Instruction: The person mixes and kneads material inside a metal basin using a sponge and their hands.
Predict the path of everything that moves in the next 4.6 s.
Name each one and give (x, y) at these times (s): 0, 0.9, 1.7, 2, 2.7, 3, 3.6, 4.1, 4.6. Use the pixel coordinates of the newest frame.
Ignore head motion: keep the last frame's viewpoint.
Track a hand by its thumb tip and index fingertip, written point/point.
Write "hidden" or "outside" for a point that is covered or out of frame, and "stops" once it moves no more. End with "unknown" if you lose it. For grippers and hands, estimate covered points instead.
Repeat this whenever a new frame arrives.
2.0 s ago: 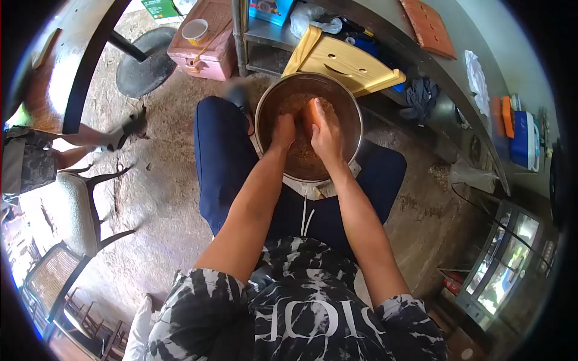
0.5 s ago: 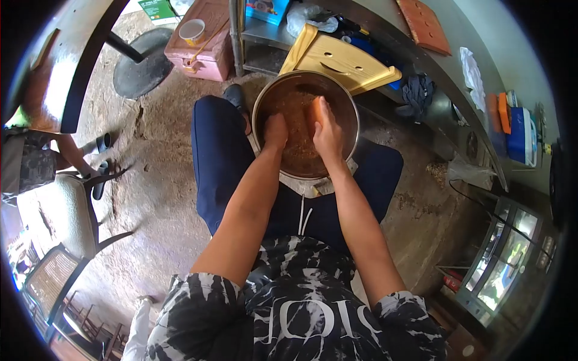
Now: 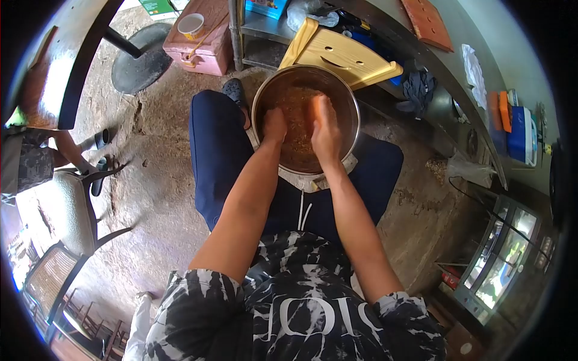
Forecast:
orange rectangular block: (314, 111) (314, 112) (329, 114) (329, 110) (317, 109) (322, 110) (302, 115) (322, 113) (325, 110)
left hand: (278, 117)/(280, 118) (286, 108)/(283, 108) (294, 124)/(292, 106) (292, 106)/(286, 109) unknown
right hand: (314, 121)/(324, 97) (313, 124)/(324, 95) (327, 127)/(344, 102) (325, 125)/(342, 102) (320, 119)/(334, 96) (327, 117)/(343, 94) (306, 124)/(315, 98) (327, 121)/(337, 95) (323, 122)/(337, 98)

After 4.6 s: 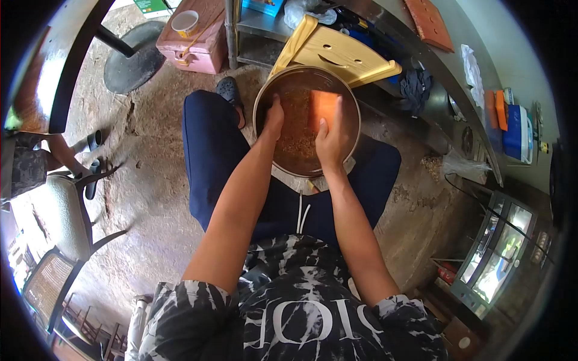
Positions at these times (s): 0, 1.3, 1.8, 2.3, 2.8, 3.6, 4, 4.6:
orange rectangular block: (323, 109) (328, 116) (316, 120) (323, 132) (321, 133) (324, 111) stops
left hand: (273, 94)/(279, 102) (278, 91)/(279, 100) (274, 100)/(283, 120) (294, 126)/(282, 100) (298, 143)/(295, 137) (280, 121)/(276, 122) (281, 122)/(277, 121) (282, 128)/(280, 123)
right hand: (321, 121)/(336, 97) (329, 130)/(341, 105) (318, 128)/(333, 103) (326, 146)/(335, 137) (321, 142)/(329, 140) (325, 123)/(344, 103) (325, 120)/(344, 96) (325, 125)/(343, 101)

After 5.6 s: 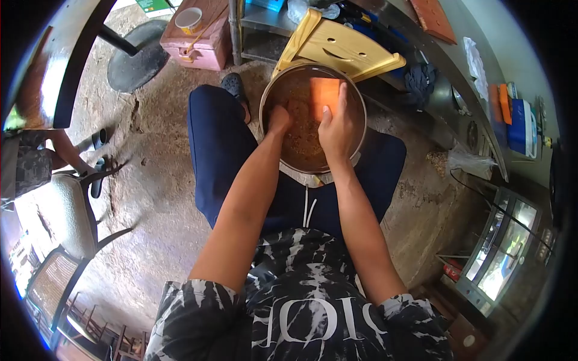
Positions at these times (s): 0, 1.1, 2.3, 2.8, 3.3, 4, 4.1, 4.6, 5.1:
orange rectangular block: (325, 97) (328, 116) (319, 108) (331, 106) (331, 112) (333, 128) (332, 130) (342, 124) (332, 118)
left hand: (295, 102)/(284, 114) (294, 118)/(289, 116) (291, 123)/(290, 117) (297, 132)/(291, 124) (302, 119)/(297, 105) (300, 142)/(297, 139) (307, 149)/(303, 145) (303, 123)/(297, 117) (307, 132)/(298, 130)
right hand: (324, 109)/(340, 84) (330, 124)/(346, 101) (321, 116)/(333, 92) (333, 120)/(352, 95) (339, 123)/(344, 116) (336, 140)/(345, 139) (333, 141)/(342, 140) (341, 133)/(348, 134) (331, 132)/(341, 128)

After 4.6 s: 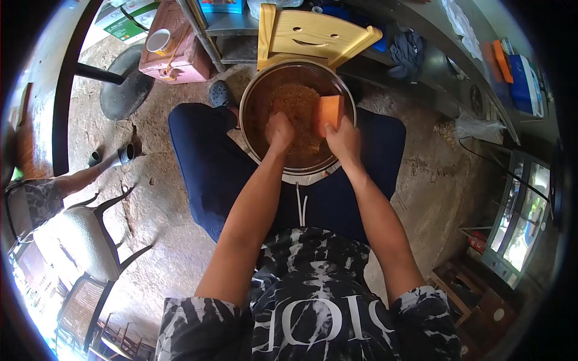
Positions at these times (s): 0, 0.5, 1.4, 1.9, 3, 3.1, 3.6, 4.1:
orange rectangular block: (328, 113) (317, 109) (316, 83) (325, 73) (292, 83) (294, 81) (301, 83) (311, 72)
dark reddish-brown block: (283, 107) (280, 108) (281, 93) (279, 93) (278, 93) (279, 93) (274, 94) hidden
left hand: (290, 119)/(283, 114) (296, 128)/(287, 127) (285, 111)/(282, 108) (285, 110)/(284, 111) (281, 97)/(280, 99) (276, 91)/(275, 92) (264, 88)/(274, 89) (265, 92)/(276, 94)
right hand: (328, 123)/(337, 122) (319, 123)/(329, 117) (318, 90)/(337, 66) (330, 83)/(349, 54) (295, 95)/(298, 65) (299, 93)/(302, 62) (307, 94)/(312, 62) (315, 81)/(330, 53)

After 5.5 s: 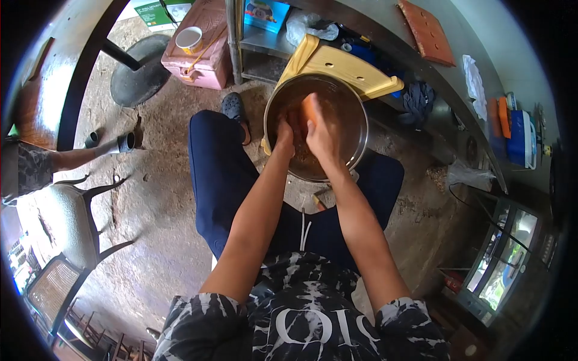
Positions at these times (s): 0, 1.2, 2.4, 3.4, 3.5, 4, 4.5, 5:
orange rectangular block: (310, 110) (327, 116) (319, 112) (326, 121) (348, 118) (368, 132) (389, 132) (402, 140)
dark reddish-brown block: (292, 119) hidden hidden (298, 127) (296, 127) (301, 128) hidden hidden
left hand: (281, 109)/(292, 112) (286, 111)/(293, 115) (283, 113)/(292, 118) (285, 111)/(299, 111) (294, 115)/(296, 118) (306, 150)/(299, 139) (315, 137)/(310, 130) (340, 144)/(342, 127)
right hand: (311, 119)/(315, 92) (331, 119)/(340, 96) (319, 123)/(330, 98) (325, 135)/(334, 109) (350, 123)/(370, 103) (369, 137)/(391, 120) (391, 139)/(407, 127) (405, 148)/(417, 138)

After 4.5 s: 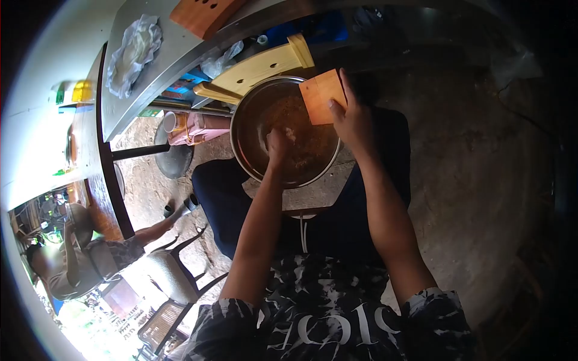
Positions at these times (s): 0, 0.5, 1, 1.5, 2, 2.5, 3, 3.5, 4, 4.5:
orange rectangular block: (323, 97) (347, 92) (339, 91) (302, 111) (283, 116) (277, 122) (275, 127) (280, 121) (276, 125) (282, 126)
left hand: (294, 136)/(289, 132) (322, 126)/(315, 109) (300, 120)/(299, 111) (289, 145)/(284, 138) (284, 143)/(284, 141) (287, 142)/(284, 140) (287, 142)/(285, 140) (290, 138)/(288, 133) (288, 135)/(286, 134) (281, 134)/(281, 131)
right hand: (331, 102)/(343, 72) (356, 98)/(371, 72) (349, 95)/(364, 66) (309, 120)/(303, 92) (289, 120)/(285, 94) (287, 123)/(275, 97) (284, 128)/(271, 103) (288, 118)/(274, 96) (284, 129)/(271, 105) (292, 127)/(279, 105)

